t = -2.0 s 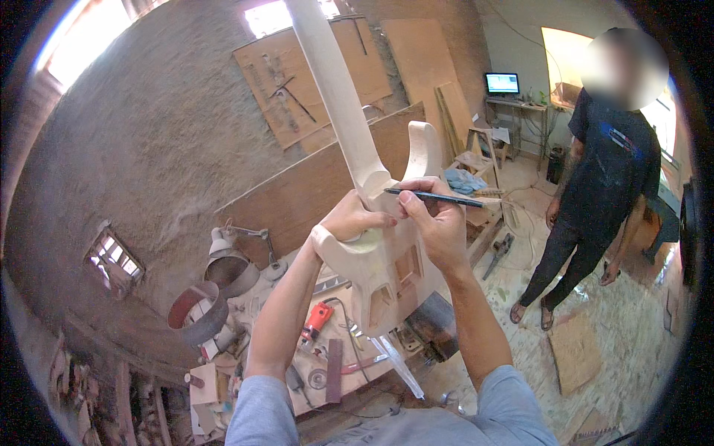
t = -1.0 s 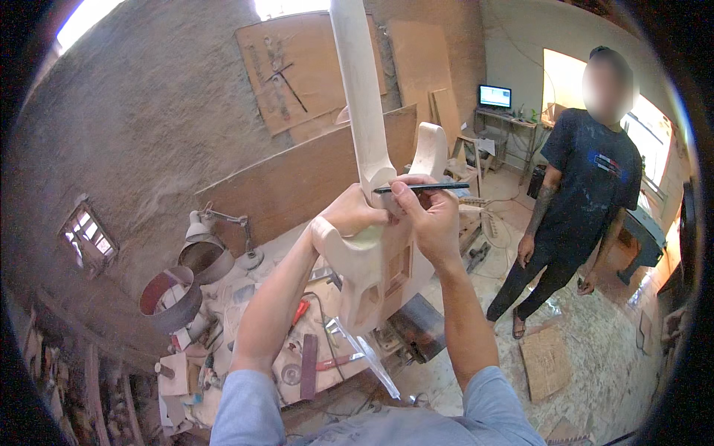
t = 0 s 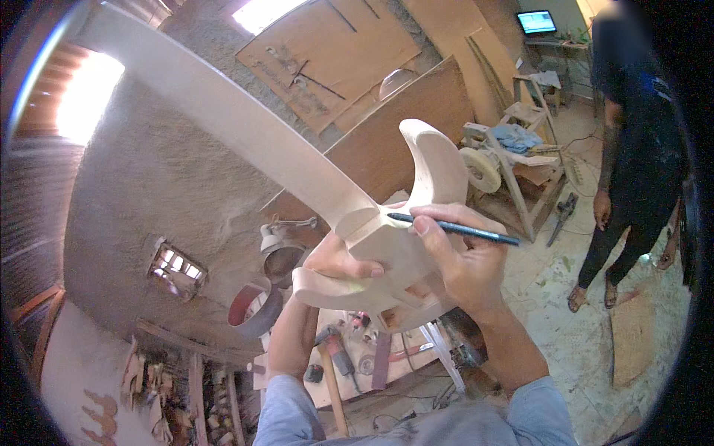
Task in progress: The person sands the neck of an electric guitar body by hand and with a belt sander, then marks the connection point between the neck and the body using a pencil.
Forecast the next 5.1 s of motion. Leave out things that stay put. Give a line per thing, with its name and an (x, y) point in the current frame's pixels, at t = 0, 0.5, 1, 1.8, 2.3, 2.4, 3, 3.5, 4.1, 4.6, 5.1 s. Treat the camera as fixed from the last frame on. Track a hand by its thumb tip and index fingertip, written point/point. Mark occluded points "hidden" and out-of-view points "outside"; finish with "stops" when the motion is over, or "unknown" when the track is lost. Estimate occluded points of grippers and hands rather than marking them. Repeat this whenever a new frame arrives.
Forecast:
wooden guitar neck: (229, 117) (227, 123) (332, 107) (359, 73) (354, 76) (354, 75) (355, 77) (352, 74) (346, 76) (335, 76) (296, 92)
unfinished wooden guitar body: (399, 265) (400, 271) (408, 275) (409, 284) (406, 283) (405, 282) (405, 282) (404, 279) (400, 280) (411, 269) (408, 263)
dark marking pencil: (453, 227) (458, 237) (434, 315) (406, 301) (401, 300) (400, 298) (403, 300) (398, 296) (396, 297) (490, 254) (456, 135)
left hand: (385, 273)/(393, 216) (397, 287)/(402, 223) (422, 268)/(430, 223) (428, 247)/(434, 225) (425, 246)/(432, 224) (426, 245)/(433, 223) (428, 247)/(434, 222) (426, 239)/(430, 219) (423, 241)/(429, 221) (425, 247)/(429, 213) (402, 239)/(404, 201)
right hand: (422, 221)/(417, 212) (429, 229)/(423, 216) (413, 294)/(405, 278) (400, 280)/(386, 265) (397, 274)/(382, 263) (398, 273)/(382, 261) (398, 275)/(383, 262) (394, 273)/(378, 261) (393, 273)/(376, 261) (452, 226)/(460, 195) (406, 146)/(425, 129)

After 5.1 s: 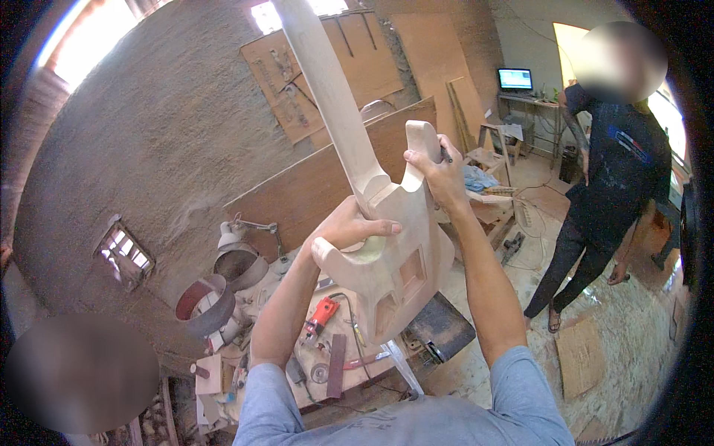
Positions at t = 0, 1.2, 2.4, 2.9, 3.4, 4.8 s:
wooden guitar neck: (329, 87) (221, 284) (306, 373) (335, 411) (358, 421) (437, 382)
unfinished wooden guitar body: (393, 254) (438, 324) hidden hidden hidden hidden
dark marking pencil: (446, 154) hidden hidden hidden hidden outside
left hand: (395, 229)/(394, 201) (199, 264)/(227, 252) (306, 365)/(321, 347) (345, 411)/(353, 385) (375, 421)/(375, 387) (459, 382)/(463, 364)
right hand: (406, 154)/(420, 146) (502, 226)/(485, 193) unknown

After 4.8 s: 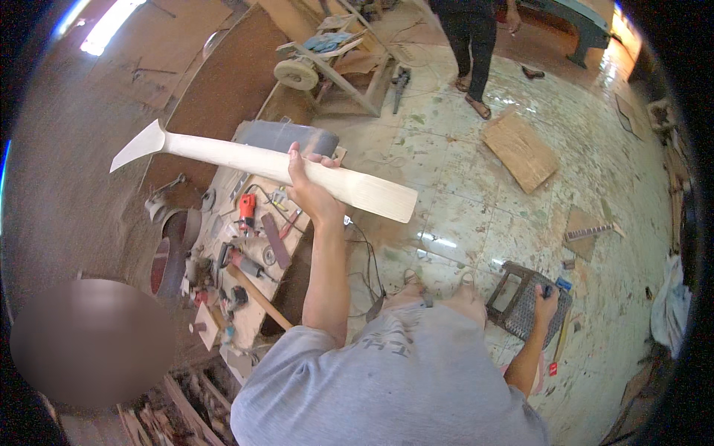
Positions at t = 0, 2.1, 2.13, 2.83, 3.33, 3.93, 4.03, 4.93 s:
wooden guitar neck: (279, 166) (237, 269) (235, 269) (253, 299) (261, 302) (245, 317) (241, 312) (228, 319)
dark marking pencil: (547, 292) hidden hidden (286, 200) (277, 194) hidden hidden hidden
bunch of files with blue and wooden handles: (554, 293) (498, 266) (490, 262) (282, 205) (279, 208) stops
left hand: (291, 154)/(298, 145) (268, 276)/(266, 278) (268, 280)/(266, 282) (282, 326)/(287, 322) (282, 313)/(291, 313) (266, 341)/(269, 330) (259, 337)/(262, 325) (230, 317)/(235, 316)
right hand: (538, 285)/(552, 285) (493, 277)/(501, 269) (486, 275)/(493, 265) (286, 215)/(290, 204) (284, 208)/(278, 201) (415, 257)/(412, 253) (462, 280)/(462, 276) (517, 318)/(517, 315)

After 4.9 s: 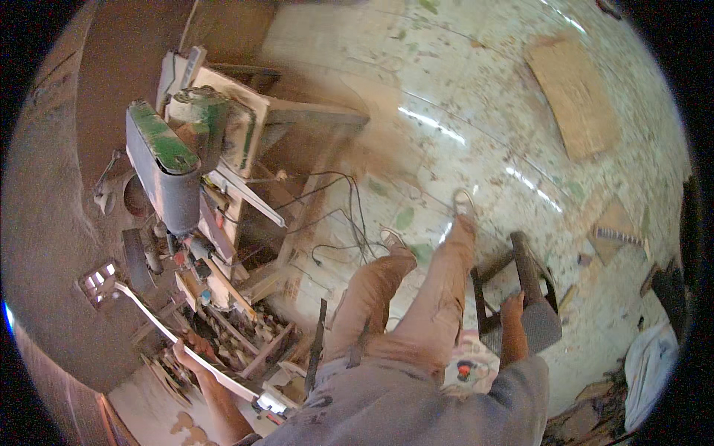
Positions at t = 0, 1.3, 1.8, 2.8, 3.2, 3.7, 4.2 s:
wooden guitar neck: (178, 341) (180, 301) (229, 327) (312, 355) (288, 330) (271, 324) (228, 327)
dark plastic stool: (518, 301) (390, 258) (390, 258) hidden hidden hidden hidden
left hand: (179, 340)/(185, 333) (193, 311)/(194, 292) (240, 330)/(237, 314) (348, 364)/(335, 359) (336, 345)/(323, 340) (326, 333)/(309, 326) (305, 317)/(286, 311)
right hand: (504, 305)/(506, 300) (475, 140)/(478, 126) (409, 145)/(406, 133) (356, 181)/(353, 170) (401, 167)/(398, 158) (437, 189)/(432, 179) (402, 225)/(397, 211)

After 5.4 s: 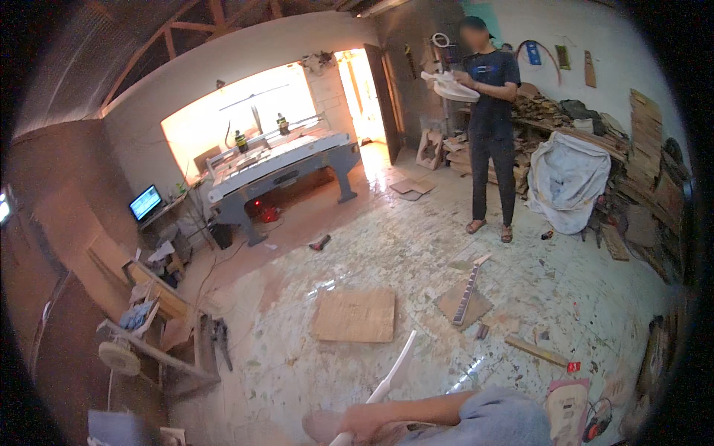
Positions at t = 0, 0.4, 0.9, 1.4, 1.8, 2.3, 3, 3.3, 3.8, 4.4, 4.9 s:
wooden guitar neck: (375, 398) (295, 444) (201, 389) (198, 428) (202, 434) (198, 434) stops
left hand: (335, 443)/(322, 430) outside (284, 433)/(263, 437) outside outside outside outside stops
right hand: (355, 439)/(343, 434) outside/(300, 436) (214, 430)/(200, 408) (94, 352)/(84, 348) (103, 380)/(103, 384) (106, 386)/(107, 389) (106, 387)/(107, 389) (102, 388)/(104, 388) (100, 383)/(102, 377) (104, 388)/(108, 385) (102, 389)/(105, 385)

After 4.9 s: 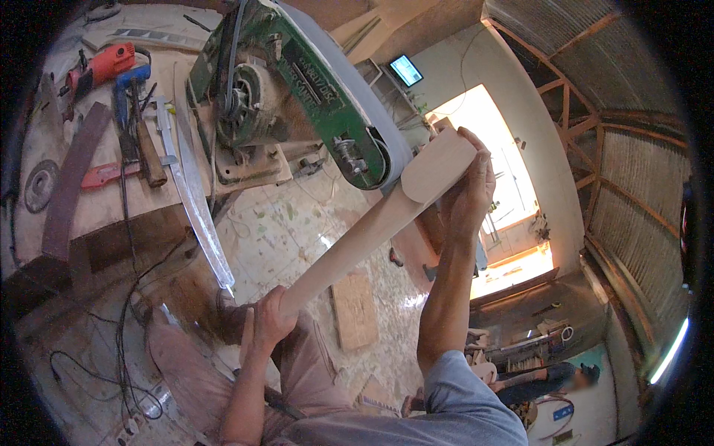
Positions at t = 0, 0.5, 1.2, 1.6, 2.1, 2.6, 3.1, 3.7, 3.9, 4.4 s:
wooden guitar neck: (366, 234) (367, 231) (369, 230) (368, 235) (370, 233) (371, 229) (374, 222) (375, 231) stops
left hand: (294, 307)/(286, 294) (297, 305)/(290, 294) (298, 306)/(295, 292) (303, 310)/(294, 297) (306, 308)/(299, 296) (306, 303)/(304, 277) (323, 303)/(320, 289) (331, 303)/(323, 291) (331, 306)/(324, 295) (331, 308)/(328, 301)
right hand: (485, 152)/(458, 133) (482, 141)/(461, 127) (480, 134)/(462, 123) (483, 146)/(458, 128) (482, 140)/(458, 125) (487, 130)/(461, 114) (465, 117)/(451, 112) (456, 118)/(453, 117) stops

